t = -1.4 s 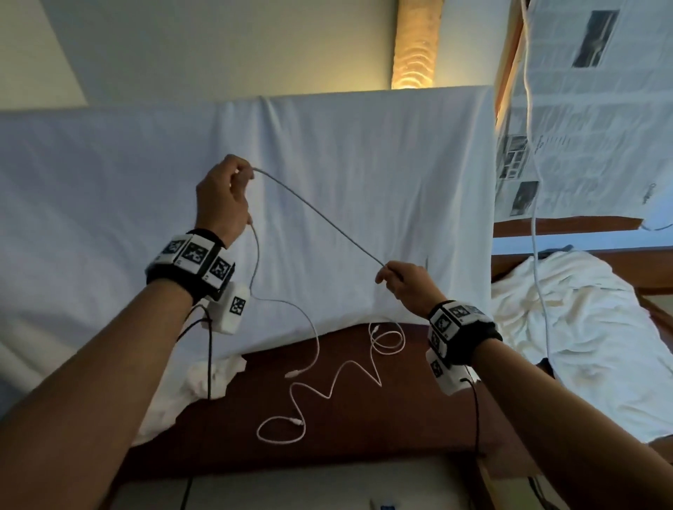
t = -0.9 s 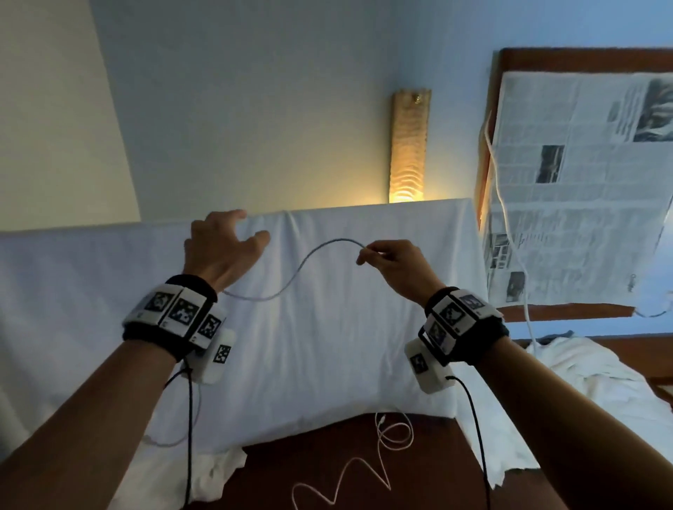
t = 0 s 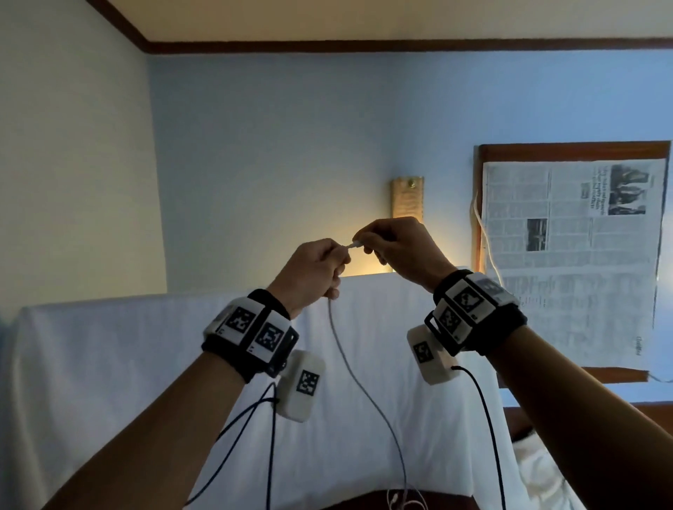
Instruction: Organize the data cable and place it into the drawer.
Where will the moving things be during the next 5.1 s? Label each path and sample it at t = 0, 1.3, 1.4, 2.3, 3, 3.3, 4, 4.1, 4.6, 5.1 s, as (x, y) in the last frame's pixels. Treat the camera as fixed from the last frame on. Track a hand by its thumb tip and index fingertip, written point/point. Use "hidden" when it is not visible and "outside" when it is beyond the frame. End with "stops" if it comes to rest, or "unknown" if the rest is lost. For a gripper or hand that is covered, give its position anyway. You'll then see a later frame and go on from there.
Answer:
white data cable: (352, 373) (351, 278) (352, 286) (328, 311) (357, 294) (301, 286) (306, 292) (312, 311) (315, 369) (358, 306)
left hand: (344, 250)/(350, 265) (345, 270)/(353, 290) (336, 277)/(328, 302) (316, 283)/(320, 299) (360, 281)/(361, 298) (288, 275)/(284, 298) (296, 293)/(290, 315) (300, 316)/(296, 337) (364, 283)/(341, 309) (355, 269)/(348, 296)
right hand: (364, 235)/(356, 242) (350, 268)/(362, 289) (362, 279)/(381, 297) (372, 280)/(393, 306) (356, 274)/(374, 303) (373, 282)/(395, 310) (410, 257)/(414, 272) (420, 250)/(417, 263) (370, 281)/(353, 303) (373, 279)/(365, 301)

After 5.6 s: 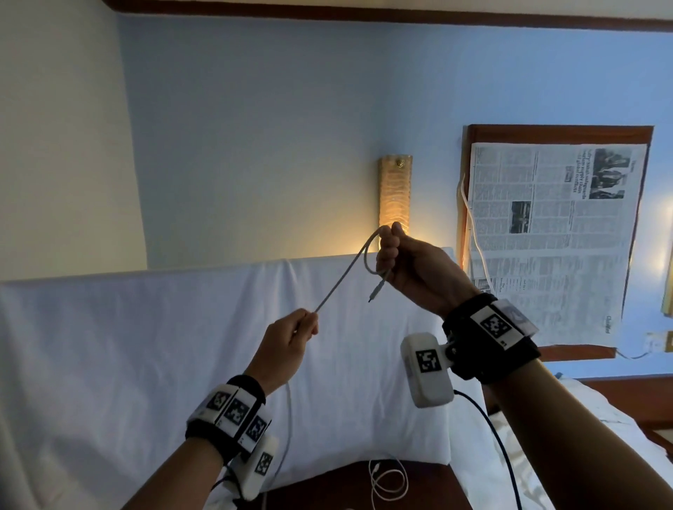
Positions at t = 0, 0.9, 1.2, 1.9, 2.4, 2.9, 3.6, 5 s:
white data cable: (347, 271) (345, 281) (369, 255) (361, 291) (371, 264) (362, 294) (347, 299) (337, 299)
left hand: (315, 314)/(311, 339) (344, 245)/(330, 271) (319, 292)/(314, 319) (355, 268)/(335, 277) (306, 284)/(303, 307) (350, 285)/(342, 306) (336, 261)/(343, 290) (327, 264)/(330, 295)
right hand: (391, 225)/(385, 232) (360, 249)/(351, 271) (396, 226)/(391, 233) (357, 260)/(347, 291) (392, 238)/(391, 249) (362, 263)/(351, 295) (349, 263)/(338, 291) (345, 289)/(348, 285)

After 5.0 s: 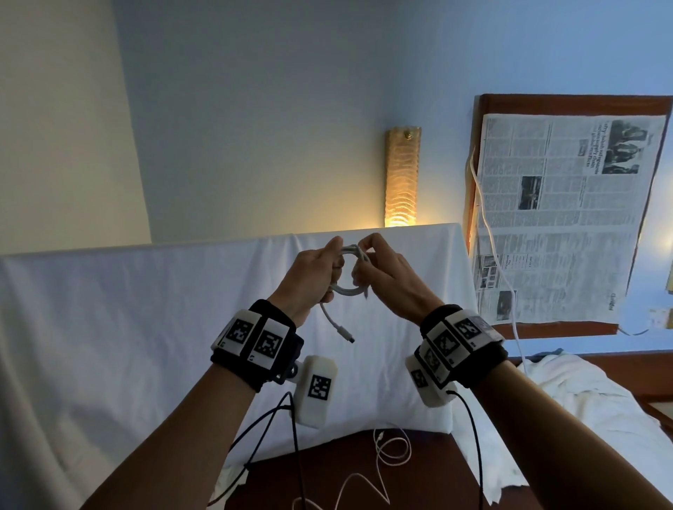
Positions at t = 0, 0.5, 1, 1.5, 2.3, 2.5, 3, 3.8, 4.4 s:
white data cable: (349, 271) (346, 272) (362, 264) (345, 263) (377, 249) (367, 257) (349, 282) (336, 247) (355, 259)
left hand: (339, 235)/(342, 267) (344, 233)/(341, 266) (318, 286)/(327, 286) (331, 261)/(342, 261) (323, 261)/(334, 278) (341, 290)/(343, 311) (351, 240)/(352, 268) (309, 238)/(329, 243) (330, 245)/(349, 251)
right hand: (357, 261)/(360, 257) (363, 258)/(367, 282) (383, 244)/(382, 267) (365, 250)/(365, 272) (394, 229)/(394, 251) (377, 233)/(378, 252) (350, 250)/(352, 254) (380, 263)/(370, 257) (369, 260)/(356, 258)

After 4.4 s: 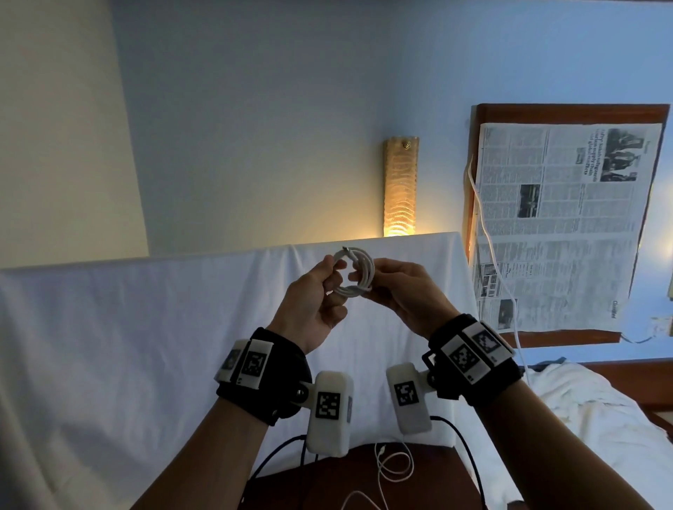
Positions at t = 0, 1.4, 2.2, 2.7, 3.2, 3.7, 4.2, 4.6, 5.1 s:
white data cable: (353, 272) (347, 273) (336, 314) (399, 386) hidden hidden hidden outside outside
left hand: (328, 258)/(347, 264) (328, 260)/(338, 277) (335, 278)/(340, 299) (388, 388)/(396, 398) unknown
right hand: (367, 273)/(355, 270) (364, 248)/(366, 245) (348, 305)/(355, 305) (414, 406)/(427, 390) unknown

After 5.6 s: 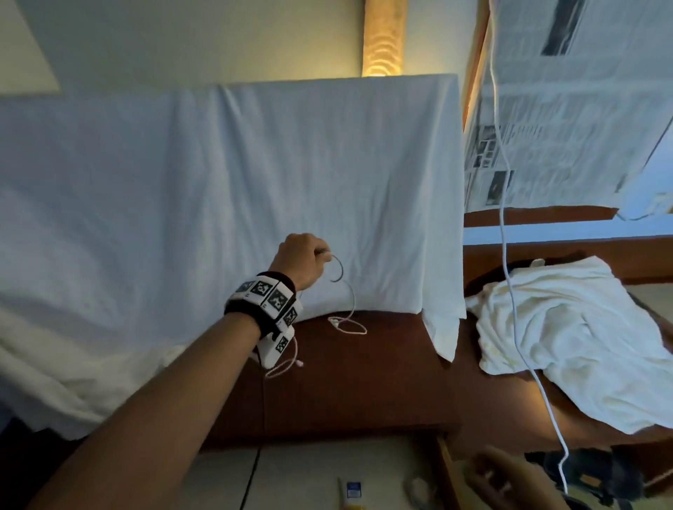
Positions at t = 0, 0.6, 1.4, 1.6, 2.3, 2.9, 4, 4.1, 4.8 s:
white data cable: hidden (266, 95) (284, 198) (266, 121) (304, 185) (247, 91) (360, 140) (323, 158) (313, 65)

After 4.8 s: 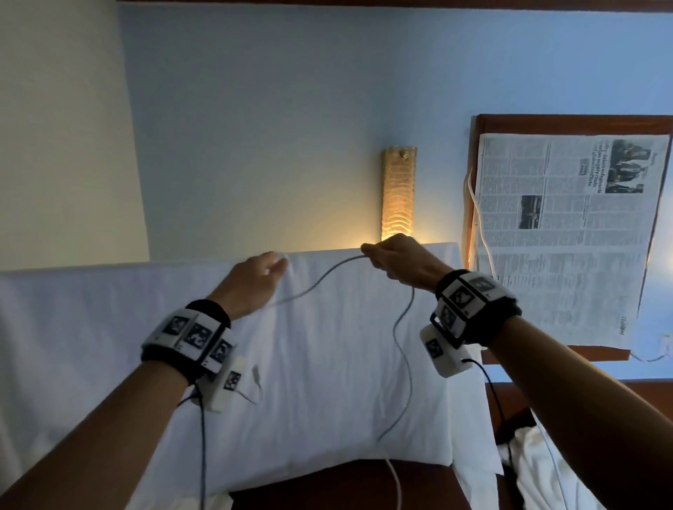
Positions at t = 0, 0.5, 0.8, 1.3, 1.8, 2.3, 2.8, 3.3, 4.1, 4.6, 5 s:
white data cable: (363, 258) (349, 275) (338, 274) (342, 372) (289, 306) (330, 290) (343, 367) (292, 269) (330, 333) (355, 278) (348, 296)
left hand: (286, 260)/(285, 265) (274, 264)/(267, 287) (342, 266)/(346, 284) (319, 281)/(327, 278) (256, 293)/(264, 303) (326, 284)/(330, 302) (360, 290)/(363, 302) (279, 260)/(278, 279) (320, 360)/(317, 377) (359, 265)/(353, 296) (337, 266)/(331, 291)
right hand: (361, 246)/(385, 265) (378, 263)/(403, 281) (336, 257)/(355, 280) (347, 268)/(364, 292) (383, 276)/(402, 299) (355, 279)/(374, 308) (350, 274)/(368, 303) (373, 272)/(383, 295) (400, 234)/(394, 247) (372, 259)/(358, 286) (361, 270)/(352, 293)

